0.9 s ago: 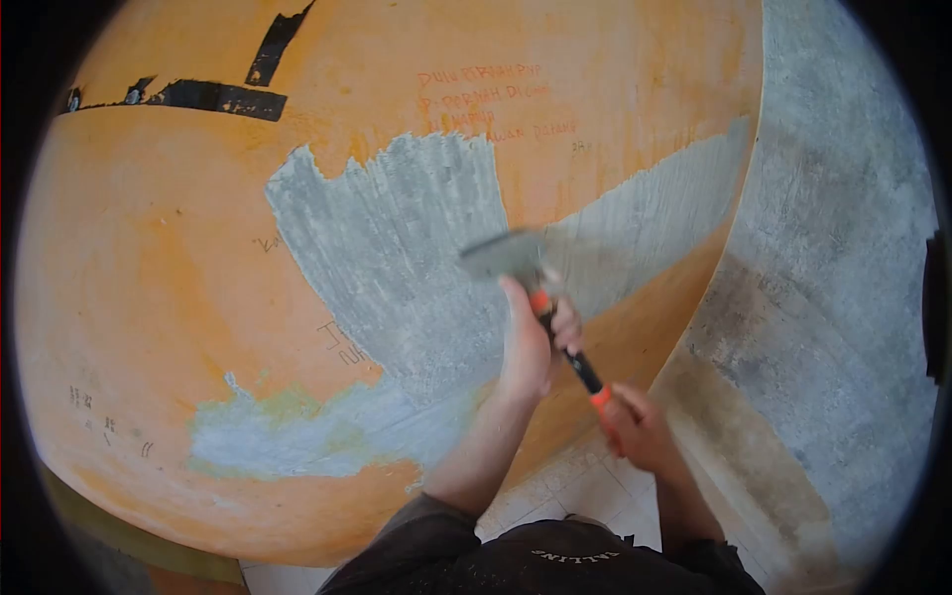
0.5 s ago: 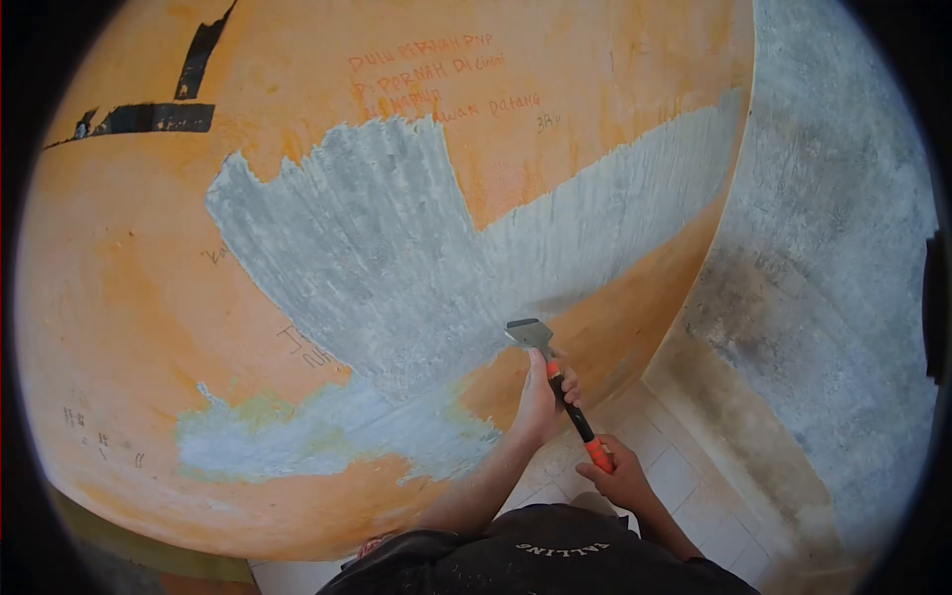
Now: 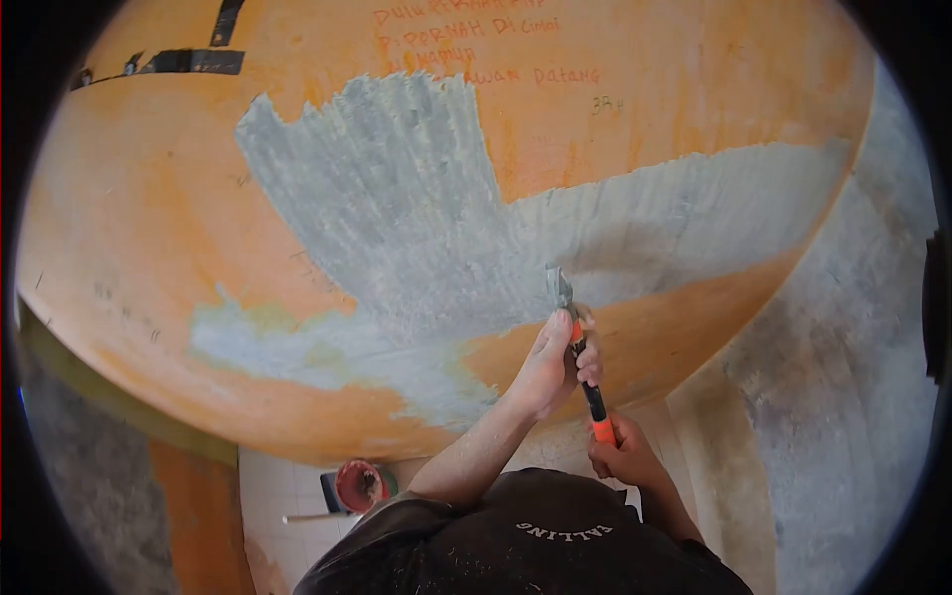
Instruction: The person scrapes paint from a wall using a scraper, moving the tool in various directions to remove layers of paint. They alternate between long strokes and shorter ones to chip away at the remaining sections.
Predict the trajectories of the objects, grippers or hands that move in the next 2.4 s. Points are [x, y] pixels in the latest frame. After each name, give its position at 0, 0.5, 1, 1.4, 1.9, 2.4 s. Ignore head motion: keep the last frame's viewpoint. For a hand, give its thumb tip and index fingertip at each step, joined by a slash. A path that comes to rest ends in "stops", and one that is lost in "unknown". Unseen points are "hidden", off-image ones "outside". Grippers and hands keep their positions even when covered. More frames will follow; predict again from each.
paint scraper with black and orange handle: [580, 348] [571, 319] [526, 327] [511, 328] stops
left hand: [557, 310]/[591, 323] [547, 268]/[572, 268] [482, 274]/[527, 263] [484, 265]/[521, 273] [484, 266]/[518, 280] [483, 270]/[518, 282]
right hand: [590, 450]/[589, 433] [604, 396]/[575, 396] [580, 401]/[551, 423] [559, 417]/[524, 440] [544, 429]/[502, 444] [527, 447]/[545, 413]

